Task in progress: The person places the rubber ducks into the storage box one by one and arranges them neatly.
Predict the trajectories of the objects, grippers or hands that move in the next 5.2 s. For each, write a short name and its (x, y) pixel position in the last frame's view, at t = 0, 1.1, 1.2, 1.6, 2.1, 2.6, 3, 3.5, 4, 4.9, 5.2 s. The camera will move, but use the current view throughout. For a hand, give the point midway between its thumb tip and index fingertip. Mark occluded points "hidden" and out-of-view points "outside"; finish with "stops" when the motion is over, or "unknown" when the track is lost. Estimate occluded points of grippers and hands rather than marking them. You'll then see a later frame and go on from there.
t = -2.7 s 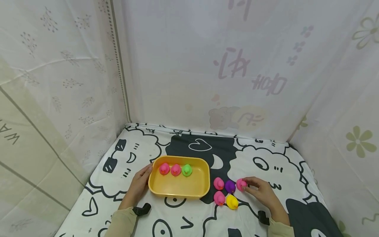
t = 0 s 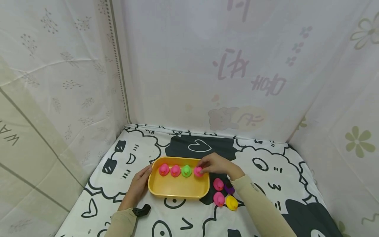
right hand: (194, 172) (191, 173) (191, 173) (190, 173) (189, 172) (189, 170) (196, 167) (217, 174) (213, 185) stops

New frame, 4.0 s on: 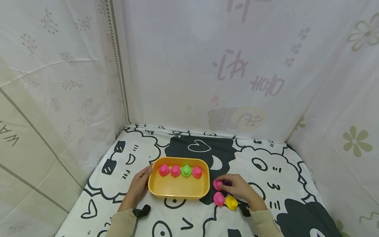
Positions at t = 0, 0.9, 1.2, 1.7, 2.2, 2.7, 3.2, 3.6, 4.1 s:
pink rubber duck: (218, 185) (218, 184) (218, 184) (218, 184) (219, 182) (218, 177) (214, 171) (207, 169) (183, 173)
right hand: (213, 185) (215, 187) (214, 186) (214, 184) (214, 182) (215, 178) (210, 172) (202, 169) (178, 173)

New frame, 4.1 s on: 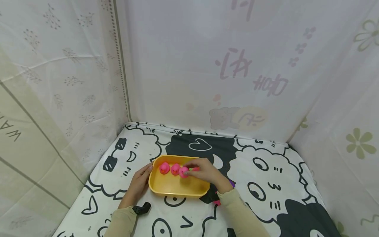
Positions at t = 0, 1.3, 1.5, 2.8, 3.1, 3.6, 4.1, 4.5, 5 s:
pink rubber duck: (184, 172) (166, 181) (166, 181) (161, 180) stops
right hand: (179, 172) (158, 181) (158, 181) (155, 181) (155, 181) (156, 180) (159, 178) (165, 175) (186, 171)

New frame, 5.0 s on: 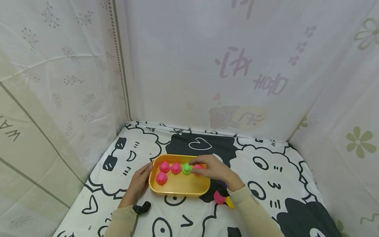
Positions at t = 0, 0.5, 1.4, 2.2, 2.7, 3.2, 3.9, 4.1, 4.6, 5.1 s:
purple rubber duck: (230, 185) (230, 185) (230, 186) (230, 186) (229, 186) (229, 186) (228, 184) (227, 182) (224, 172) (215, 161)
right hand: (186, 170) (221, 173) (226, 186) (228, 188) (227, 188) (227, 187) (225, 185) (224, 182) (221, 172) (212, 162)

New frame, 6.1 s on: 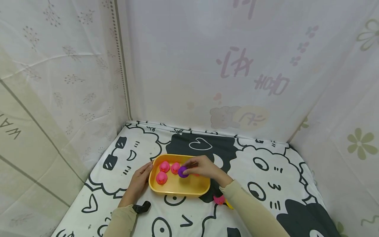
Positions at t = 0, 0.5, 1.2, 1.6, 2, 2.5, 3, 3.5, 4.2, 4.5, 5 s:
purple rubber duck: (184, 172) (177, 181) stops
yellow rubber duck: (229, 205) (229, 205) (229, 205) (229, 205) (231, 201) (232, 201) (234, 197) (230, 188) (211, 172) (201, 171) (190, 178)
right hand: (178, 171) (170, 181) (178, 178) (214, 178) (228, 201) (229, 203) (231, 196) (227, 188) (208, 172) (197, 172) (184, 177)

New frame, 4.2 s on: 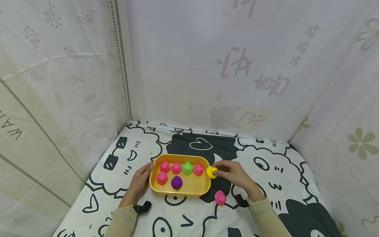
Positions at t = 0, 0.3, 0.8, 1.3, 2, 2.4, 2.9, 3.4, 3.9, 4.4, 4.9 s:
yellow rubber duck: (211, 172) (202, 171) (191, 177) (188, 182) stops
right hand: (209, 172) (198, 172) (185, 177) (181, 183) (181, 185) (180, 184) (183, 179) (200, 180) (215, 196) (217, 201) (216, 195)

